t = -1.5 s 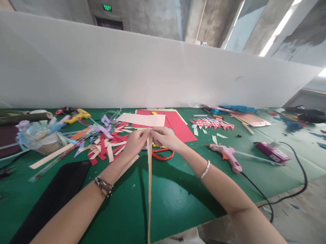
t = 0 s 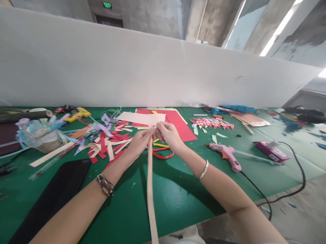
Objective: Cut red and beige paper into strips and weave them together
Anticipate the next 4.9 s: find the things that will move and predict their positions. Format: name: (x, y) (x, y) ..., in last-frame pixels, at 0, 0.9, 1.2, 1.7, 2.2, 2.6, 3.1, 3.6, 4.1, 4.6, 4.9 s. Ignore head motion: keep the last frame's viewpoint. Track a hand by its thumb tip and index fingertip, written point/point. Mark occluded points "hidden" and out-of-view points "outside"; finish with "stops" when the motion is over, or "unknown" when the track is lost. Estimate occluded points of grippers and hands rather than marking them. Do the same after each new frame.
beige paper strip: (150, 183) (144, 183) (142, 180) (146, 175) (147, 170) (145, 166) (144, 158) (144, 155) (142, 155) (146, 151) (145, 148)
left hand: (155, 127)/(153, 140) (154, 127)/(152, 140) (152, 128)/(151, 140) (154, 128)/(151, 141) (151, 126)/(146, 139) (153, 128)/(150, 140) (155, 127)/(152, 139) (152, 126)/(150, 139) (152, 126)/(150, 140) (153, 127)/(153, 139) (148, 125)/(149, 137)
right hand: (157, 124)/(159, 134) (155, 124)/(157, 135) (151, 127)/(155, 138) (154, 125)/(158, 135) (152, 129)/(156, 138) (152, 128)/(156, 137) (153, 126)/(158, 135) (154, 128)/(157, 137) (152, 128)/(156, 138) (154, 125)/(159, 135) (151, 129)/(156, 138)

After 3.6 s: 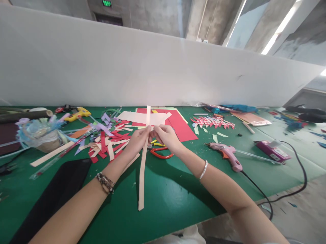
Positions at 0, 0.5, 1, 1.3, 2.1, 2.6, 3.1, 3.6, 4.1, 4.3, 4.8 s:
beige paper strip: (144, 155) (142, 154) (146, 150) (146, 148) (142, 148) (144, 149) (147, 145) (150, 143) (150, 137) (151, 139) (147, 133)
beige paper strip: (161, 120) (161, 119) (163, 119) (162, 120) (153, 127) (158, 125) (160, 123) (158, 123) (158, 124) (159, 123) (152, 131)

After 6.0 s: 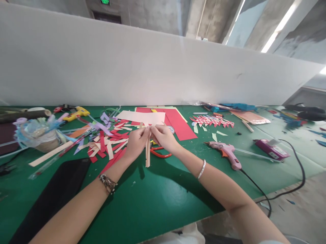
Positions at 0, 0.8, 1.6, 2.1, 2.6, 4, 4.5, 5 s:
beige paper strip: (147, 137) (144, 127) (142, 121) (140, 117) (139, 115) (137, 112) (145, 127) (140, 121)
beige paper strip: (151, 127) (153, 125) (155, 123) (156, 120) (155, 123) stops

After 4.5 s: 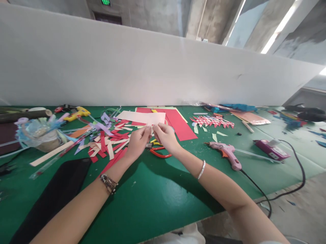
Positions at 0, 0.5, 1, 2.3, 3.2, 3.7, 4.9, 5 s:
beige paper strip: (146, 127) (141, 121) hidden (136, 123) (152, 122) (150, 126) (151, 124) (152, 124)
beige paper strip: (154, 125) (155, 125) (157, 144) (162, 154) stops
left hand: (150, 127)/(148, 139) (144, 125)/(143, 137) (152, 144)/(150, 135) (139, 116)/(145, 116) (144, 124)/(141, 132) (149, 130)/(144, 136) (150, 123)/(149, 125) (150, 123)/(149, 126)
right hand: (153, 125)/(158, 134) (150, 128)/(155, 138) (154, 132)/(160, 136) (151, 154)/(156, 156) (168, 117)/(169, 115) (159, 127)/(161, 129) (155, 127)/(156, 131) (156, 126)/(156, 132)

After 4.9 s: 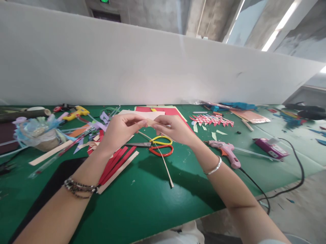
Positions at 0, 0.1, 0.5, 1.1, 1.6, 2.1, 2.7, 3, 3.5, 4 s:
beige paper strip: (150, 123) (150, 123) (150, 123) (150, 125) (148, 122) (147, 118) (146, 113) (146, 113) (147, 112) (149, 128)
left hand: (148, 122)/(148, 124) (149, 122)/(148, 124) (148, 122)/(147, 126) (148, 123)/(148, 126) (134, 119)/(134, 122) (128, 116)/(127, 121) (123, 115)/(124, 119) (123, 114)/(123, 119) (123, 114)/(123, 118) (152, 126)/(156, 125)
right hand: (154, 126)/(154, 130) (154, 125)/(155, 131) (155, 125)/(157, 132) (155, 126)/(158, 134) (165, 131)/(163, 133) (167, 125)/(164, 126) (170, 111)/(169, 114) (170, 111)/(168, 116) (172, 110)/(176, 116) (163, 127)/(170, 134)

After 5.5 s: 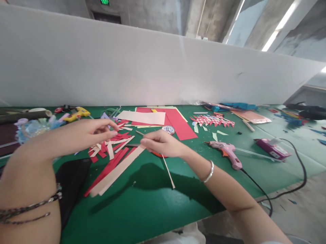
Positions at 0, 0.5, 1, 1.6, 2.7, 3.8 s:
beige paper strip: (121, 168) (127, 174) stops
beige paper strip: (164, 157) (164, 157) (159, 147) (150, 130) (153, 127) (150, 128)
right hand: (143, 141)/(153, 150) (142, 152)/(142, 150) (155, 141)/(153, 143) (155, 125)/(148, 126) (159, 128)/(155, 117) (155, 129)/(161, 136)

